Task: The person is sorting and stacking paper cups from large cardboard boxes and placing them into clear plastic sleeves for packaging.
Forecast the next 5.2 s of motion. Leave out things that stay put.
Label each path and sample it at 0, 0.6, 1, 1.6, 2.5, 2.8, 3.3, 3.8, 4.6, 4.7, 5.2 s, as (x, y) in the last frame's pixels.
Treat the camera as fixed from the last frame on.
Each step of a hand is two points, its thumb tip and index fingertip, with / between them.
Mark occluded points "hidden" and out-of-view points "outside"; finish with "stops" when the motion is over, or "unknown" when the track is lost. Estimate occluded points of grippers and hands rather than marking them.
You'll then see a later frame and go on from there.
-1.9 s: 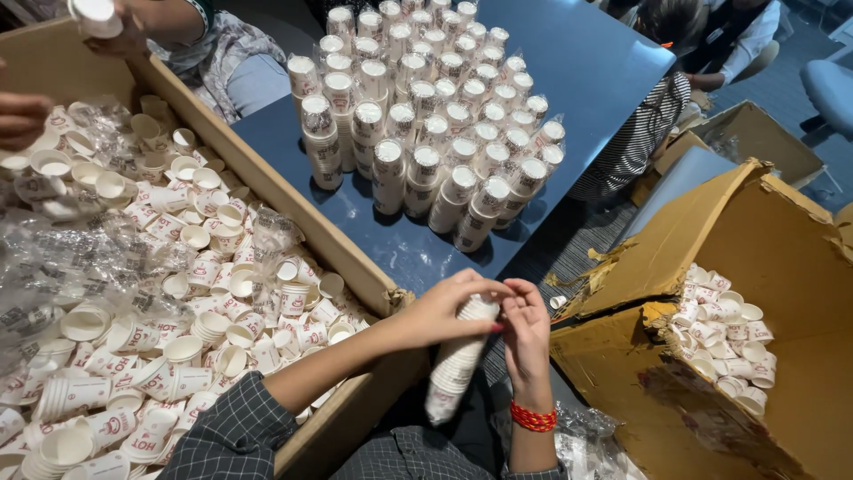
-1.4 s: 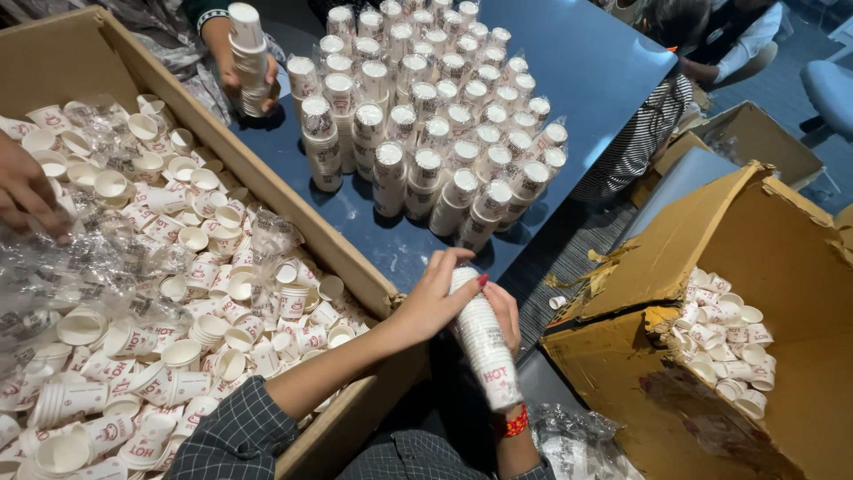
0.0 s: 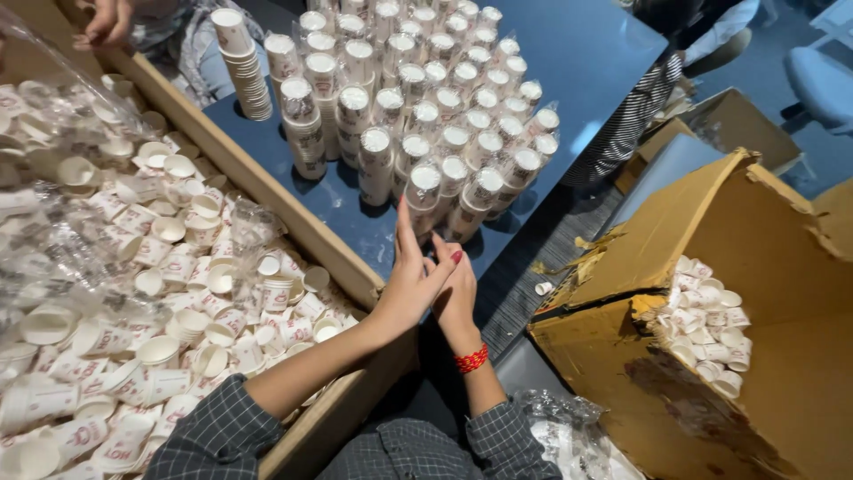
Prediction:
short stack of white paper cups: hidden hidden hidden hidden hidden hidden (379, 351) (440, 281) stops
left hand: (456, 256)/(400, 197) (450, 251)/(397, 193) (209, 271)/(180, 227) (230, 343)/(232, 279) (274, 326)/(266, 289) (280, 302)/(264, 270) (391, 348)/(383, 314) (313, 318)/(309, 292) (304, 347)/(308, 330) (313, 349)/(318, 330) (306, 306)/(304, 291)
right hand: (427, 262)/(434, 235) (428, 262)/(426, 242) (423, 262)/(421, 247) (420, 259)/(418, 247) (426, 268)/(424, 254) (427, 268)/(425, 255) (382, 368)/(389, 320) (433, 289)/(457, 266) (470, 291)/(480, 272) (469, 290)/(479, 273) (475, 299)/(485, 284)

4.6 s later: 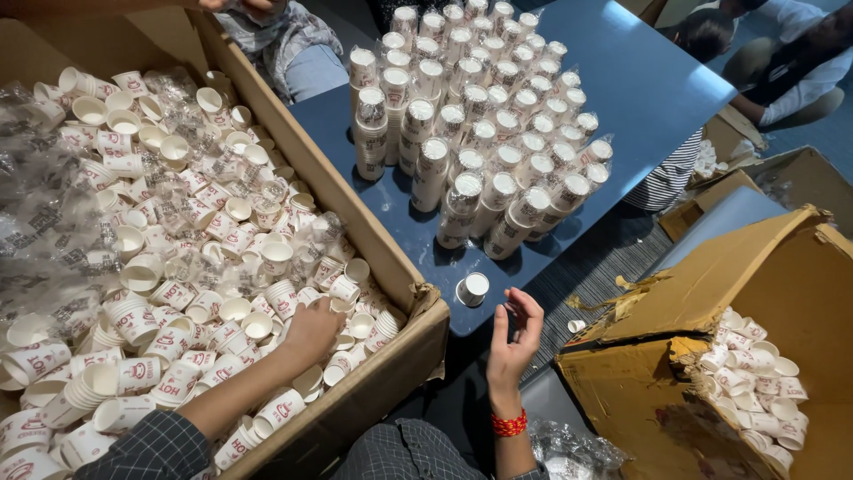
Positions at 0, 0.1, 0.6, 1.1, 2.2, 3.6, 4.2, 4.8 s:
white paper cup with red print: hidden (343, 296) (342, 301) (435, 350) (502, 343) (440, 378) hidden hidden
white paper cup with red print: hidden hidden hidden (399, 349) hidden (400, 391) (412, 339) (473, 282)
left hand: (330, 338)/(336, 322) (338, 341)/(346, 323) (340, 297)/(341, 283) (431, 369)/(434, 316) (442, 372)/(447, 331) (427, 379)/(439, 379) (422, 353)/(434, 317) (351, 261)/(362, 250)
right hand: (501, 308)/(514, 291) (500, 307)/(513, 292) (505, 316)/(517, 303) (431, 370)/(427, 337) (490, 347)/(502, 317) (419, 408)/(461, 359) (458, 324)/(499, 284) (457, 285)/(478, 267)

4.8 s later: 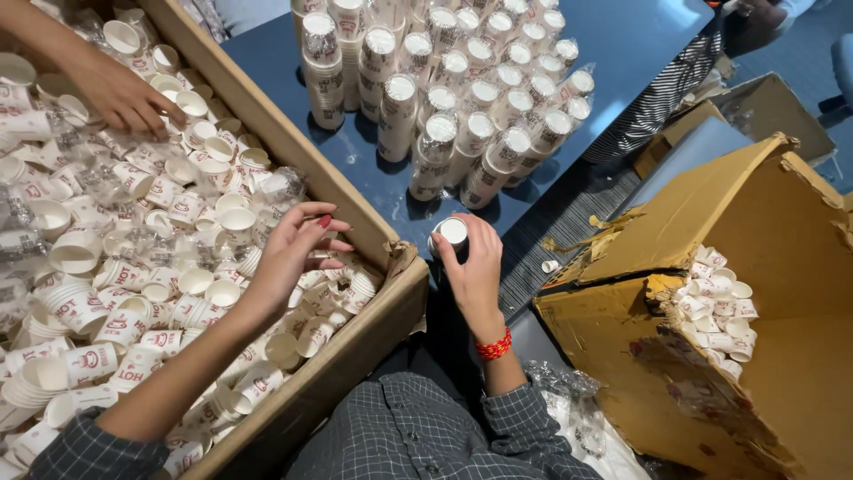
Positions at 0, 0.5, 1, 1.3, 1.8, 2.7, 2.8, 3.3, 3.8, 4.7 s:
white paper cup with red print: hidden hidden (350, 265) (395, 309) (457, 236) (439, 207) (428, 214) (438, 256) hidden hidden
white paper cup with red print: hidden hidden hidden hidden hidden hidden (333, 322) (324, 277) (468, 230) (450, 238)
left hand: (320, 222)/(332, 209) (329, 338)/(324, 298) (337, 267)/(351, 277) (383, 298)/(389, 296) (315, 350)/(314, 318) (331, 330)/(335, 319) (326, 338)/(333, 314) (342, 293)/(330, 256) (332, 274)/(324, 242) (302, 343)/(310, 322)
right hand: (435, 239)/(456, 219) (462, 276)/(506, 237) (398, 316)/(439, 261) (375, 332)/(398, 294) (446, 238)/(464, 209) (442, 225)/(454, 196) (430, 222)/(430, 188) (417, 292)/(431, 253) (450, 246)/(469, 211) (430, 248)/(457, 233)

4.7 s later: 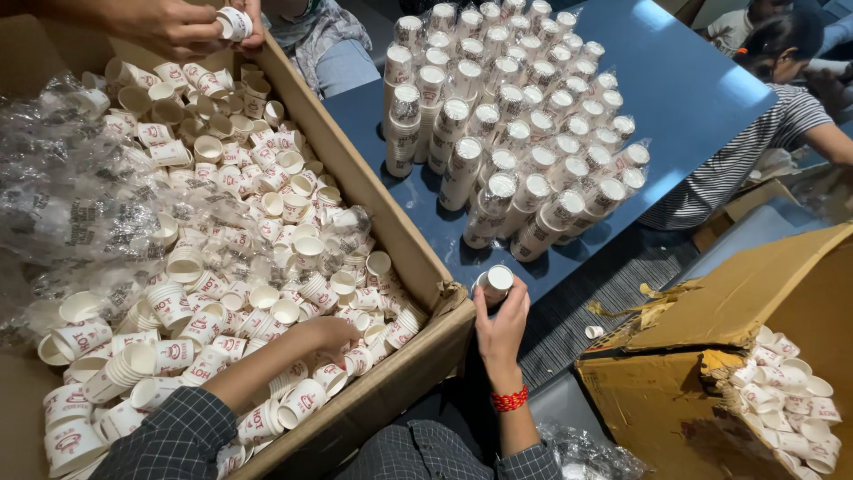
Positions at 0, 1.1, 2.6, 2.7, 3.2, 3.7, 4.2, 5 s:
white paper cup with red print: hidden (428, 355) (493, 277) (491, 277) (494, 277) (494, 277) (494, 277) hidden
white paper cup with red print: hidden (439, 328) (304, 198) (275, 179) hidden hidden hidden hidden
few nested white paper cups: hidden hidden hidden hidden hidden (357, 260) (434, 308) (501, 271)
left hand: (340, 367)/(349, 347) (423, 321)/(424, 325) (308, 201)/(312, 185) (278, 187)/(281, 164) (311, 296)/(317, 282) (346, 275)/(341, 242) (417, 334)/(415, 282) (348, 338)/(350, 324)
right hand: (477, 289)/(505, 277) (438, 351)/(444, 323) (480, 282)/(504, 251) (480, 283)/(504, 252) (491, 294)/(542, 266) (489, 333)/(526, 318) (422, 358)/(478, 315) (470, 288)/(527, 253)

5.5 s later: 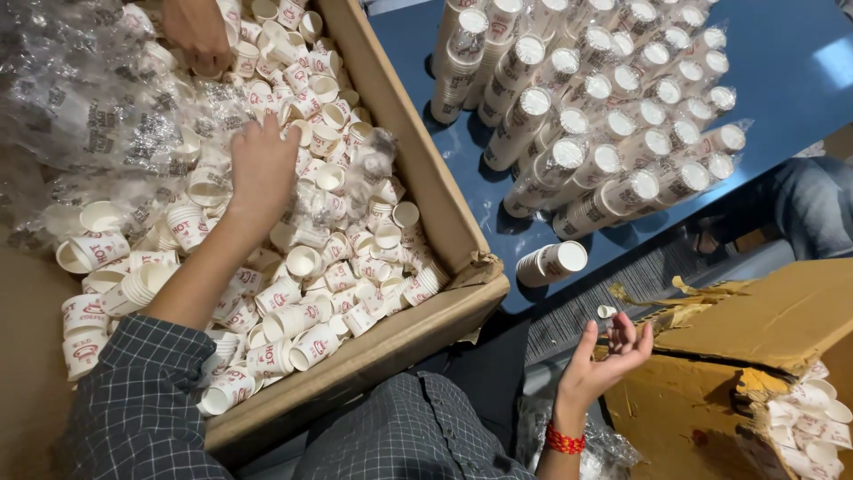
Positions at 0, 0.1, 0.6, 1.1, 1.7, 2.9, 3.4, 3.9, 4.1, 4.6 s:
white paper cup with red print: hidden hidden (348, 148) (474, 312) (454, 366) hidden hidden hidden hidden hidden
white paper cup with red print: hidden hidden hidden hidden hidden hidden (558, 299) (569, 224) (561, 220) (564, 235)
left hand: (278, 172)/(286, 143) (309, 200)/(328, 179) (352, 182)/(358, 149) (472, 307)/(478, 266) (423, 264)/(430, 239) (384, 234)/(395, 223) (455, 302)/(476, 255) (359, 442)/(366, 430) (299, 413)/(300, 413) (358, 383)/(338, 390)
right hand: (591, 325)/(648, 325) (588, 328)/(642, 327) (566, 324)/(622, 316) (461, 329)/(494, 310) (572, 328)/(594, 316) (533, 270)/(575, 244) (526, 289)/(588, 285) (554, 220)/(598, 204) (544, 213)/(573, 204) (566, 260)/(622, 238)

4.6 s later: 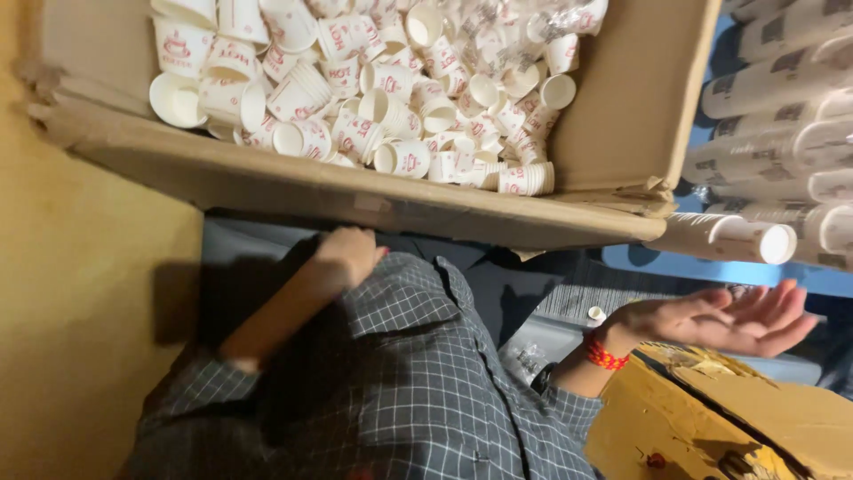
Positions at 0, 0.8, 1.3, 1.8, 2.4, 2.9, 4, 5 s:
nested stack of red-printed paper cups: hidden hidden (366, 127) (592, 176) (626, 145) (635, 94) hidden hidden
white paper cup with red print: hidden hidden hidden (770, 218) outside outside (848, 288) (848, 288)
clear plastic sleeve: hidden hidden hidden hidden hidden hidden (540, 24) (540, 355)
left hand: (389, 254)/(364, 247) (394, 140)/(427, 131) (375, 149)/(405, 138) (632, 184)/(660, 183) (675, 109)/(668, 171) (674, 61)/(659, 78) outside (663, 293)/(678, 294)
right hand: (731, 300)/(815, 324) (617, 347)/(636, 352) (620, 362)/(639, 369) (664, 294)/(784, 297) (817, 340)/outside (756, 285)/outside (629, 378)/(684, 403) (536, 303)/(555, 282)

